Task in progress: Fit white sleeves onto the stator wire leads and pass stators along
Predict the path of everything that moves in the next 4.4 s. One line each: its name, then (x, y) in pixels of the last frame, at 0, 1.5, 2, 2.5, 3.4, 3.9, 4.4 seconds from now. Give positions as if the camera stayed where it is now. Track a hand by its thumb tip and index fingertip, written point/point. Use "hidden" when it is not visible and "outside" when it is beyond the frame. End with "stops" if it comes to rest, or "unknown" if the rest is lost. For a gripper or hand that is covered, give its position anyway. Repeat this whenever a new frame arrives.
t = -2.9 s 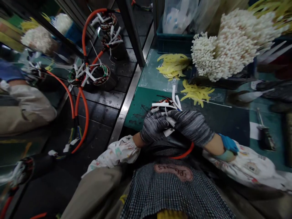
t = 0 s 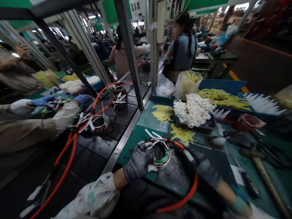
small white squeeze bottle: (219, 141) (219, 141) (219, 141) (219, 141) (219, 141) (210, 151) (200, 163)
thin white tie: hidden (174, 175) (165, 151) hidden hidden (156, 173) (153, 162)
right hand: (181, 153)/(175, 146) (188, 181)/(180, 196) (164, 161)/(163, 153) (161, 154)/(158, 153) (157, 158)/(154, 162) unknown

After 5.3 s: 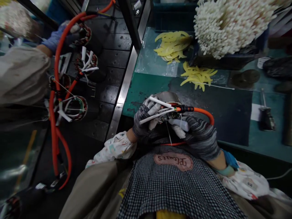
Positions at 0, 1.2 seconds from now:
stator with orange cable: (165, 113) (183, 105)
small white squeeze bottle: (182, 125) (209, 107)
thin white tie: (169, 134) (179, 129)
left hand: (155, 118)/(160, 103) (202, 82)/(195, 82)
right hand: (174, 125)/(175, 119) (196, 107)/(198, 105)

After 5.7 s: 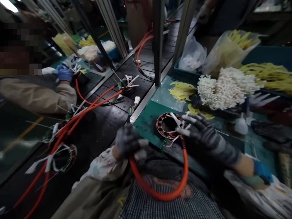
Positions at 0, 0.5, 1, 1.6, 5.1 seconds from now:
stator with orange cable: (168, 127) (173, 128) (167, 131) stops
right hand: (190, 133)/(176, 131) (183, 144)/(178, 135) (164, 124)/(167, 125) (187, 143)/(190, 131) (197, 133)/(188, 126)

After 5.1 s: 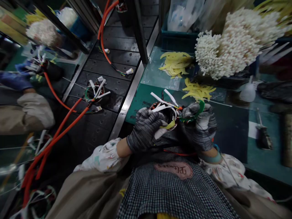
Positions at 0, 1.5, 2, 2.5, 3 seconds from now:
stator with orange cable: (164, 117) (172, 125) (174, 127) (180, 129) (187, 127)
left hand: (166, 129)/(165, 125) (166, 139)/(172, 114) (169, 141)/(182, 119) (180, 145)/(175, 117) (184, 141)/(189, 114)
right hand: (200, 113)/(188, 106) (178, 138)/(174, 130) (177, 137)/(188, 116) (184, 139)/(185, 124) (186, 138)/(195, 120)

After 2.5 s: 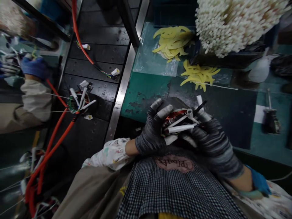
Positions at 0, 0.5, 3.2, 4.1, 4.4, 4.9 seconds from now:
stator with orange cable: (177, 120) (185, 118) (170, 102) stops
left hand: (178, 136)/(171, 107) (182, 132)/(187, 104) (177, 116)/(176, 116) (177, 119)/(177, 115) (176, 119)/(178, 113) (177, 117)/(176, 114)
right hand: (183, 130)/(182, 115) (185, 129)/(194, 109) unknown

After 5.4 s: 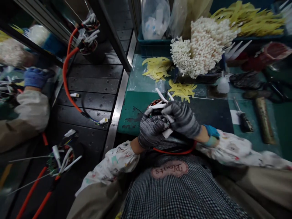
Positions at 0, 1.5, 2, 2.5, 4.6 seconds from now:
small white squeeze bottle: (223, 85) (223, 85) (223, 85) (223, 85) (230, 81)
thin white tie: hidden (176, 83) (174, 125) hidden hidden
left hand: (172, 127)/(169, 127) (165, 125)/(159, 122) (165, 124)/(160, 121) (163, 126)/(160, 121) (151, 129)/(145, 120)
right hand: (166, 115)/(163, 116) (180, 79)/(181, 79) (194, 119)/(198, 124) unknown

